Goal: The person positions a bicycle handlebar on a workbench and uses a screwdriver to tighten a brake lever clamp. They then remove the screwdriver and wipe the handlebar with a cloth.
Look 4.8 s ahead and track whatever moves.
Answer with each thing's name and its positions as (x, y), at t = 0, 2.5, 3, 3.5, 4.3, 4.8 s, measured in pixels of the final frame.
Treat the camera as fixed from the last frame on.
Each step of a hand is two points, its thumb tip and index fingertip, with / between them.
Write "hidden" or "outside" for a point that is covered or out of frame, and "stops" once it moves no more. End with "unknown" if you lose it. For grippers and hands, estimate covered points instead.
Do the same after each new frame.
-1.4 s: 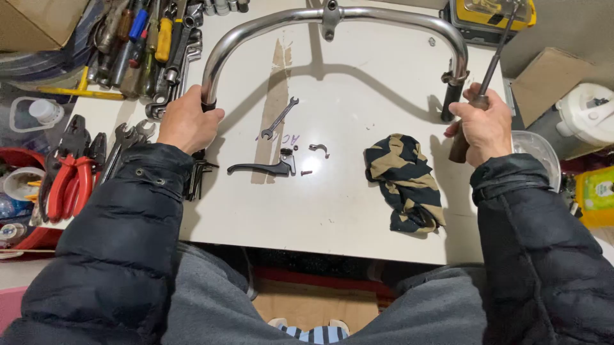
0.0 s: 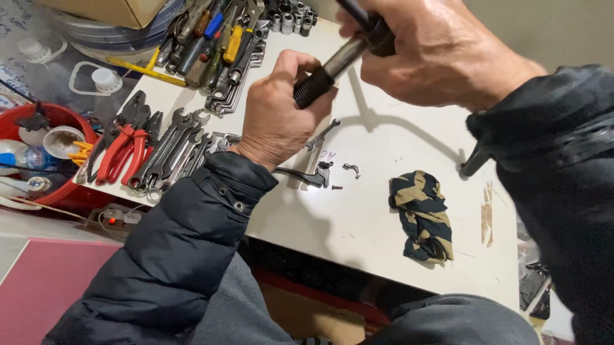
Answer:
chrome bicycle handlebar with black grips: (347, 56) (431, 102) (411, 110) (408, 118) (409, 126) (408, 131)
wooden-handled screwdriver: (357, 13) hidden (596, 73) (570, 61) (545, 106) (525, 127)
left hand: (336, 90)/(315, 71) (341, 243)/(338, 200) (338, 243)/(342, 213) (350, 244)/(347, 225) (370, 235)/(362, 223) (365, 216)/(360, 223)

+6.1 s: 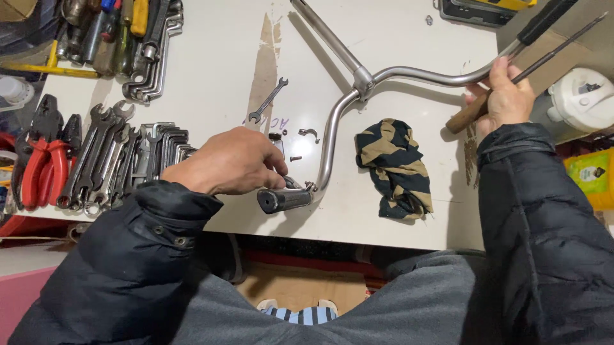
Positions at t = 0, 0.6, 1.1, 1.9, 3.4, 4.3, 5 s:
wooden-handled screwdriver: (501, 91) (495, 114) (506, 139) (402, 200) (386, 256) (368, 281) (368, 272)
small open-ended wrench: (269, 101) (269, 101) (269, 101) (267, 100) (301, 125) (314, 155) (320, 160)
left hand: (283, 187)/(282, 179) (283, 178)/(285, 166) (271, 143)/(271, 148) (258, 119)/(247, 115) (309, 150)/(295, 147) (311, 168)/(299, 170) (309, 175)/(303, 174)
right hand: (501, 58)/(496, 64) (494, 86)/(488, 98) (489, 127)/(497, 132) (397, 207)/(388, 168) (385, 278)/(367, 250) (367, 308)/(357, 275) (367, 297)/(363, 262)

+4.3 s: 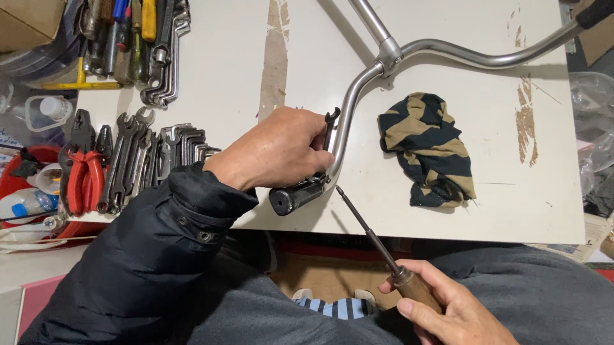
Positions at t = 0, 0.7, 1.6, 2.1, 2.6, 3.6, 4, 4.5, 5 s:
wooden-handled screwdriver: (399, 274) (399, 265) (405, 263) (407, 261) (404, 258) (405, 252) (399, 256) stops
left hand: (324, 156)/(311, 159) (322, 164)/(315, 164) (321, 165)/(310, 175) (320, 166)/(318, 174) (315, 165)/(317, 176) (328, 154)/(297, 163) (334, 157)/(294, 166) (331, 153)/(295, 164) (330, 153)/(297, 164)
right hand: (399, 304)/(387, 268) (398, 292)/(394, 254) (429, 293)/(397, 258) (432, 291)/(399, 254) (419, 289)/(401, 248) (422, 282)/(396, 250) (419, 279)/(387, 263) (402, 282)/(418, 293) (398, 283)/(417, 291)

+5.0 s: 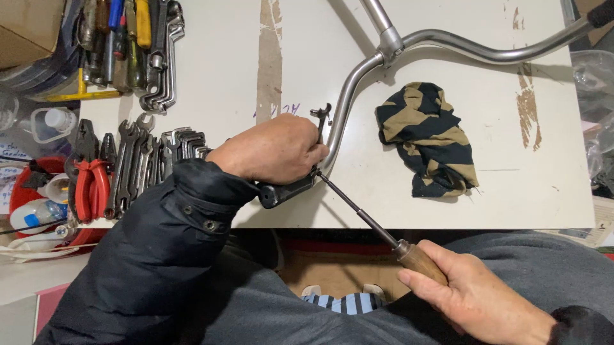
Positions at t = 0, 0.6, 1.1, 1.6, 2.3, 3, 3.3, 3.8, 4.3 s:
wooden-handled screwdriver: (400, 248) (403, 241) (401, 242) (395, 248) (398, 244) (395, 243) (397, 238) (405, 228) (412, 221)
small open-ended wrench: (319, 136) (313, 125) (316, 123) (314, 123) (315, 119) (313, 118) (311, 118) (302, 116) (305, 116)
left hand: (324, 150)/(293, 162) (320, 142)/(294, 158) (315, 139)/(289, 155) (313, 138)/(290, 155) (316, 137)/(294, 154) (313, 136)/(290, 151) (310, 137)/(285, 153) (313, 133)/(280, 150) (317, 137)/(287, 155)
right hand: (401, 276)/(420, 284) (422, 262)/(402, 256) (410, 274)/(410, 232) (425, 262)/(397, 268) (432, 261)/(403, 248) (425, 261)/(397, 254) (411, 276)/(417, 239) (436, 264)/(434, 238) (468, 241)/(450, 234)

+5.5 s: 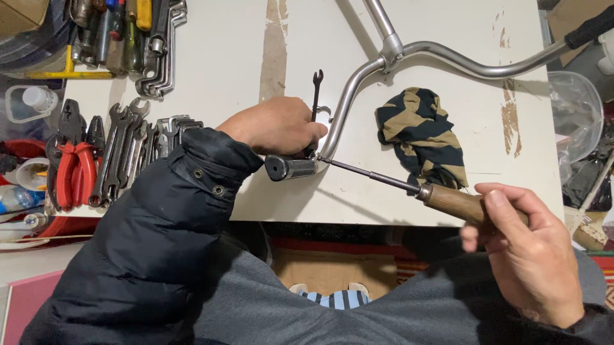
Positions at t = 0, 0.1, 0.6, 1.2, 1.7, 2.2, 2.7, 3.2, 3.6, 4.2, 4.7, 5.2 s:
right hand: (490, 198)/(479, 188) (489, 201)/(484, 189) (496, 192)/(475, 209) (500, 201)/(478, 192) (474, 236)/(492, 219) (484, 222)/(494, 191) (484, 219)/(488, 193) (488, 212)/(477, 201) (490, 212)/(481, 197) (491, 207)/(481, 187) (481, 225)/(498, 189) (485, 207)/(454, 206)

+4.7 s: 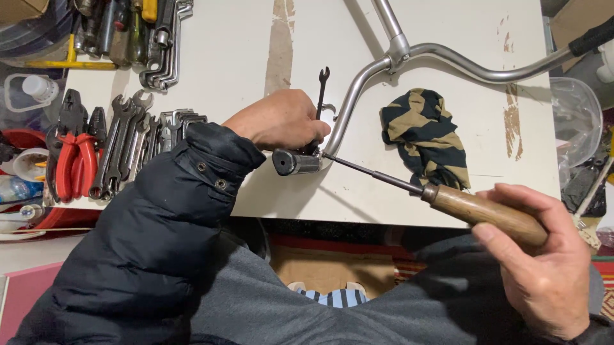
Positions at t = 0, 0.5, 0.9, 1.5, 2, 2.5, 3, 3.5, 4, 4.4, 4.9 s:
wooden-handled screwdriver: (429, 193) (424, 200) (424, 201) (408, 196) (397, 207) (396, 207) (407, 197) (397, 208) stops
small open-ended wrench: (319, 105) (320, 105) (319, 105) (304, 97) stops
left hand: (328, 129)/(300, 144) (329, 128)/(303, 145) (327, 129)/(299, 145) (319, 120)/(293, 138) (316, 122)/(288, 136) (317, 122)/(290, 140) (318, 121)/(291, 139) (316, 123)/(287, 135) (314, 126)/(285, 137) (308, 136)/(300, 144) (304, 136)/(297, 145)
right hand: (484, 226)/(501, 191) (488, 208)/(457, 207) (465, 249)/(468, 213) (432, 225)/(429, 196) (423, 223)/(397, 211) (418, 238)/(398, 203) (432, 219)/(418, 194) (427, 234)/(408, 207) (433, 220)/(411, 208) (415, 244)/(416, 207) (422, 238)/(412, 206)

